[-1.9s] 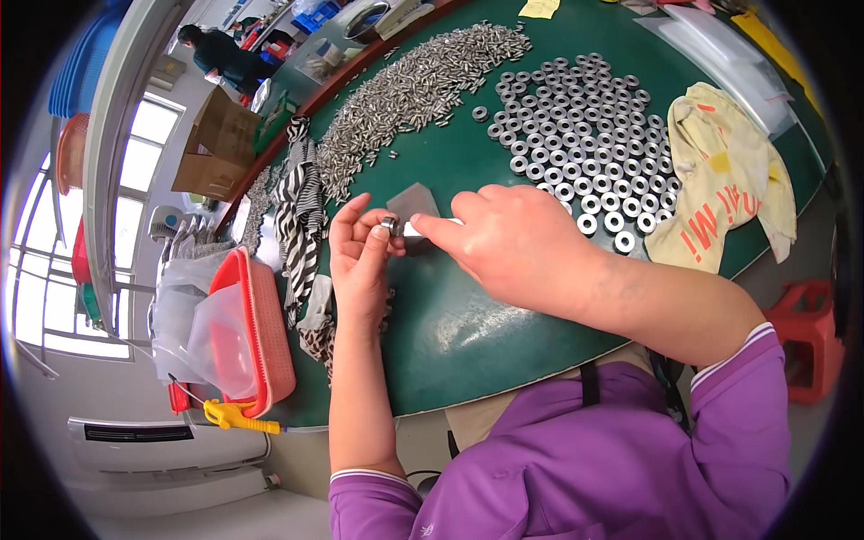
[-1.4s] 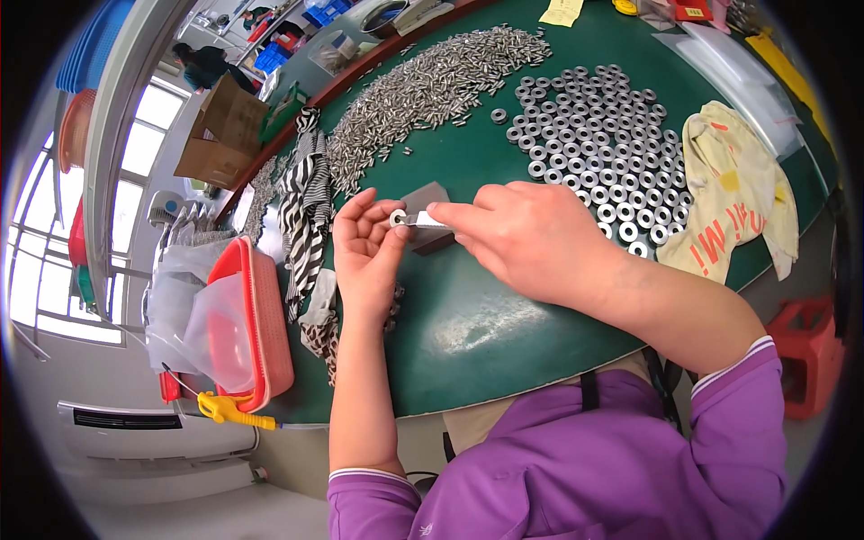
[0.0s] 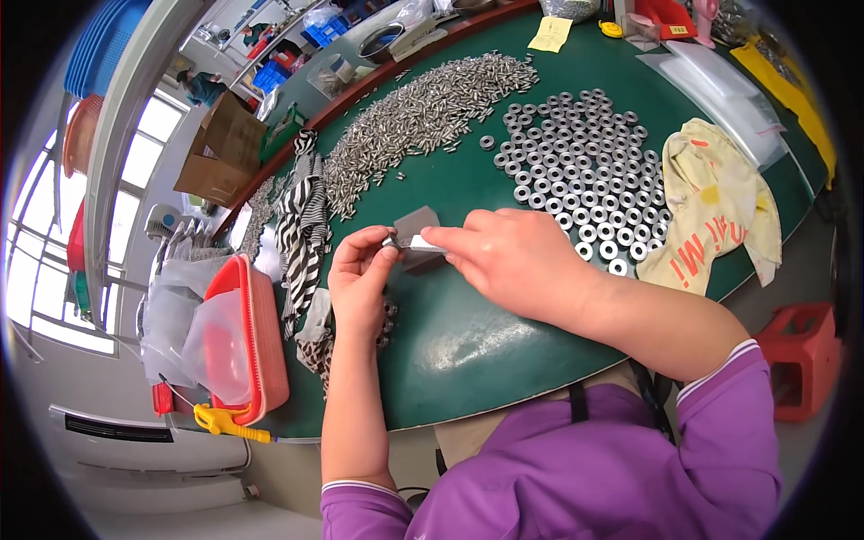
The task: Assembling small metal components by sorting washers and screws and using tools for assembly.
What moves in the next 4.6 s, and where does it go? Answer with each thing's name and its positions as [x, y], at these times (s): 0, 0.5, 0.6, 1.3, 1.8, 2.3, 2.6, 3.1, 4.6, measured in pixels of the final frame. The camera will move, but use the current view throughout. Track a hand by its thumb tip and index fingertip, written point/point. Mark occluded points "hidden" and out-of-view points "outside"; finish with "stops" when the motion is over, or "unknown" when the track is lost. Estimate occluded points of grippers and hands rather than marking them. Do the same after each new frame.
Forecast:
left hand: [388, 248]/[381, 231] [397, 253]/[384, 237] [397, 254]/[383, 238] [393, 251]/[374, 225] [397, 256]/[377, 230] [386, 251]/[369, 229] [394, 244]/[375, 219] [391, 244]/[370, 215] [394, 244]/[357, 211]

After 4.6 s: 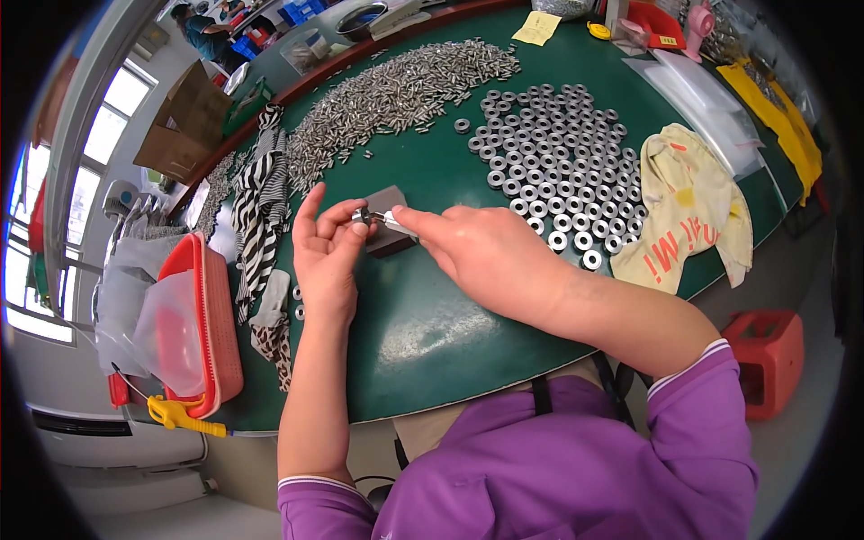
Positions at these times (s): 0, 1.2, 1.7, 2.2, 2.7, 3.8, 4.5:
left hand: [360, 223]/[323, 187] [343, 213]/[332, 191] [349, 221]/[322, 192] [347, 217]/[330, 193] [341, 219]/[345, 204] [351, 221]/[354, 204] [333, 213]/[350, 210]
right hand: [440, 245]/[409, 214] [439, 238]/[404, 212] [429, 243]/[399, 217] [427, 240]/[399, 217] [427, 242]/[395, 215] [441, 250]/[403, 226] [441, 232]/[392, 221]

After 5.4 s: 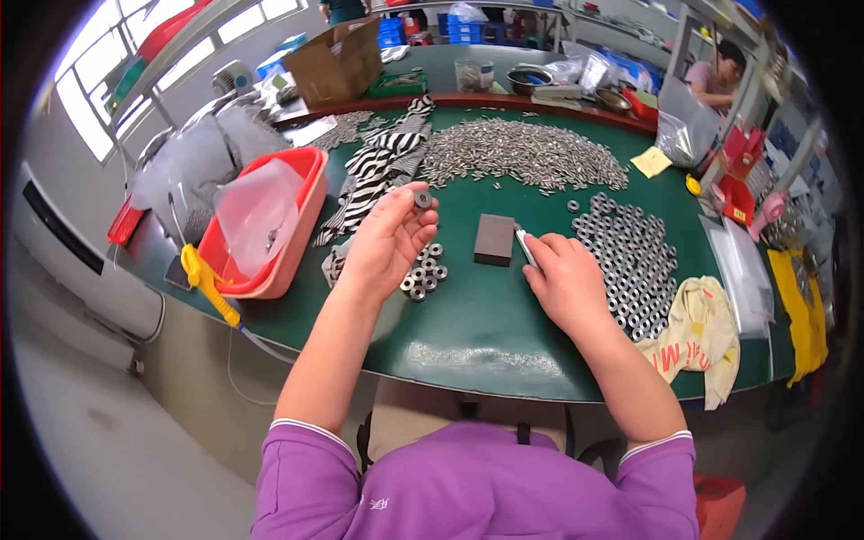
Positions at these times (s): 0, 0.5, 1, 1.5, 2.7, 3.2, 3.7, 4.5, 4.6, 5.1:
silver metal washer: [423, 200] [237, 353] [234, 396] [220, 389] [235, 383] [233, 382] [237, 382] [227, 379] [229, 377] [237, 381]
white utility knife: [529, 252] [534, 270] stops
yellow air blow gun: [200, 274] [200, 274] [215, 270] [260, 378] [327, 399] stops
left hand: [400, 195]/[418, 188] [244, 357]/[211, 333] [239, 397]/[201, 384] [227, 392]/[178, 387] [238, 385]/[197, 373] [222, 388]/[225, 372] [230, 390]/[226, 372] [223, 388]/[220, 370] [224, 386]/[225, 372] [227, 385]/[229, 370]
right hand: [531, 270]/[530, 239] [375, 344]/[332, 317] [203, 291]/[221, 259] [260, 402]/[257, 373] [331, 422]/[342, 397] stops

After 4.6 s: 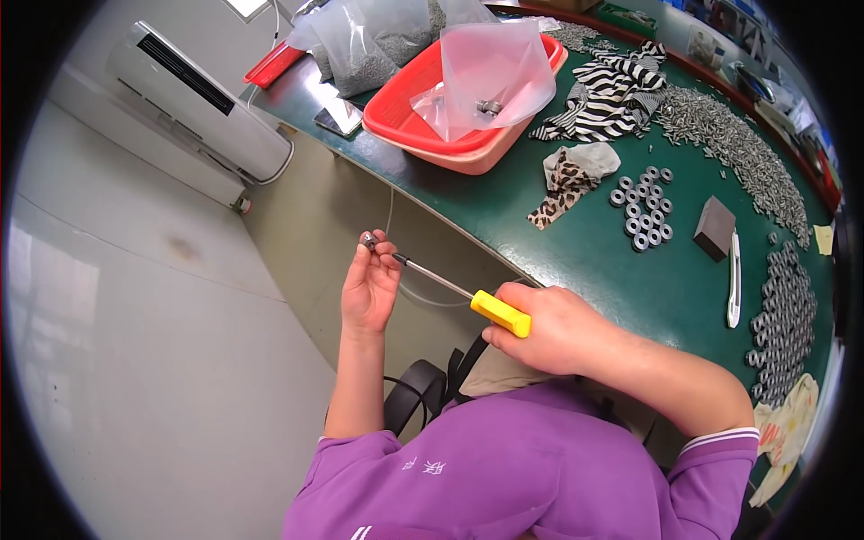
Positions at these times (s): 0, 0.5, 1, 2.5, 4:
silver metal washer: [369, 240] [375, 248] [363, 246] [357, 257] hidden
yellow air blow gun: [499, 313] [501, 313] [500, 318] [401, 117] [419, 106]
left hand: [358, 249]/[366, 233] [361, 248]/[371, 233] [345, 247]/[357, 234] [345, 261]/[347, 248] [618, 66]/[614, 56]
right hand: [489, 337]/[505, 315] [489, 336]/[506, 314] [486, 343]/[500, 319] [386, 161]/[420, 119] [587, 391]/[572, 375]

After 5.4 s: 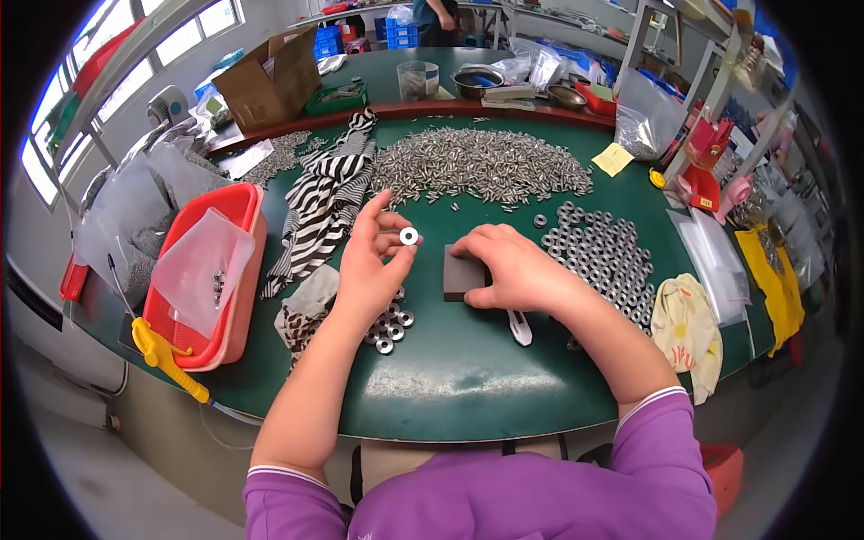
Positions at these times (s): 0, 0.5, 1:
gray sanding block: [463, 273] [454, 222] [446, 221]
left hand: [407, 248]/[386, 193] [418, 247]/[386, 194] [403, 239]/[408, 224]
right hand: [475, 294]/[463, 248] [467, 258]/[464, 197] [457, 261]/[459, 197]

